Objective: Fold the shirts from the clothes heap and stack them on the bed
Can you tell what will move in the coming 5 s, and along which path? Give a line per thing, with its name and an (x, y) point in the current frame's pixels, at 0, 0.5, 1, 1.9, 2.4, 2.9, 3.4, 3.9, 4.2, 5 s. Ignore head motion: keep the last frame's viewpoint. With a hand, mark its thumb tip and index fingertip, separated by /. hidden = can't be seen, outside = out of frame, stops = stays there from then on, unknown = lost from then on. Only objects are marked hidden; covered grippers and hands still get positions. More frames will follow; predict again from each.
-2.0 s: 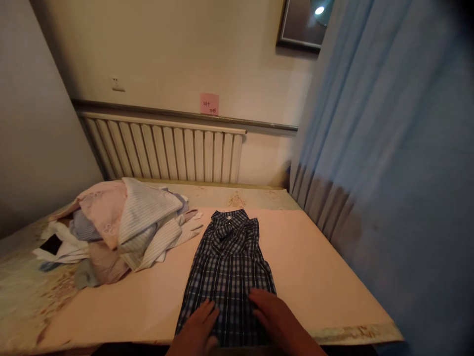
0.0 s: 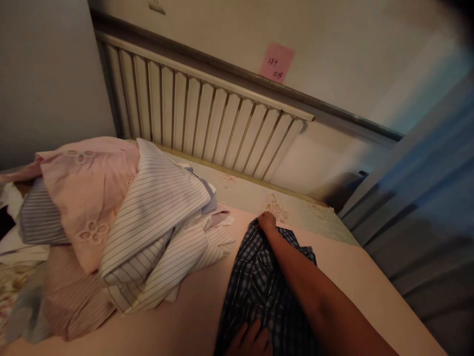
right hand: (253, 217)/(256, 215) (250, 224)/(255, 228) (238, 217)/(240, 214) (236, 226)/(238, 224) (269, 235)/(265, 236) (265, 282)/(257, 269) (316, 264)/(311, 264) (305, 247)/(305, 248) (291, 252)/(291, 246) (305, 242)/(303, 247)

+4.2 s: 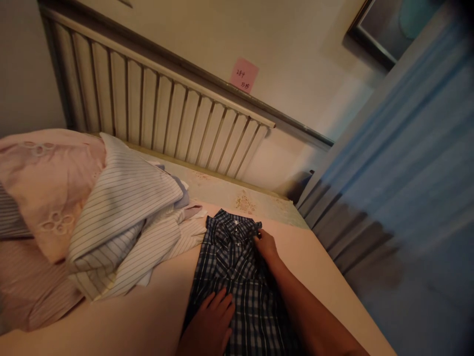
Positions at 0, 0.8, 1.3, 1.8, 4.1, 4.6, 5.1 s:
dark blue plaid shirt: (237, 281) (237, 282) (237, 281) (230, 289) stops
right hand: (254, 237)/(255, 233) (266, 228)/(265, 233) (256, 219)/(258, 218) (271, 241)/(271, 248) outside (317, 352)/(303, 324) (272, 332)/(268, 303)

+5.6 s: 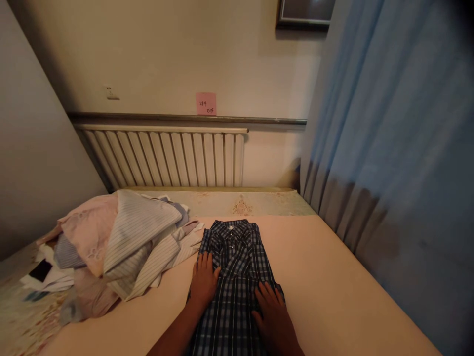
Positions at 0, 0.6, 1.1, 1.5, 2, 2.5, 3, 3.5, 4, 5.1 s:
left hand: (217, 267)/(211, 255) (203, 249)/(205, 245) unknown

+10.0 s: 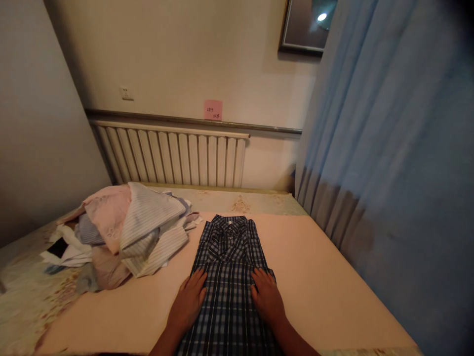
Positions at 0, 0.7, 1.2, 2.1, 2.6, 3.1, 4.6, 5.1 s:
right hand: (256, 286)/(251, 274) (256, 286)/(251, 274) (256, 287)/(251, 274) (256, 286)/(251, 274) (257, 286)/(251, 274) (257, 287)/(251, 274) (295, 348)/(273, 320) (277, 307)/(263, 294)

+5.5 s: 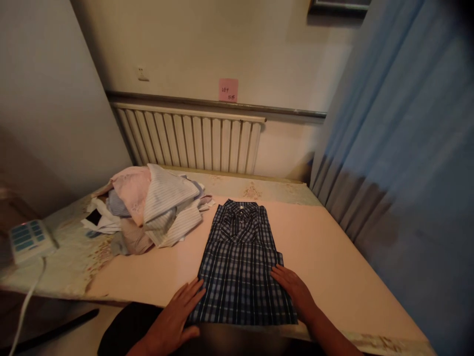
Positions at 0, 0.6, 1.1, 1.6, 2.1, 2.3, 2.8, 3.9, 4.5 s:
dark blue plaid shirt: (241, 260) (241, 260) (241, 260) (240, 250) (240, 270) (240, 284) (241, 256) (241, 252) (242, 250)
left hand: (197, 323)/(206, 291) (186, 300)/(208, 284) (199, 272)/(217, 261) (208, 260)/(221, 252) (200, 287)/(214, 274) (190, 310)/(209, 298) (211, 253)/(209, 262) (216, 226)/(214, 234) (227, 238)/(228, 227)
right hand: (280, 287)/(270, 273) (281, 288)/(271, 274) (278, 285)/(269, 270) (272, 271)/(264, 257) (281, 300)/(271, 280) (289, 325)/(276, 301) (272, 254)/(277, 260) (270, 229)/(271, 237) (264, 239)/(261, 230)

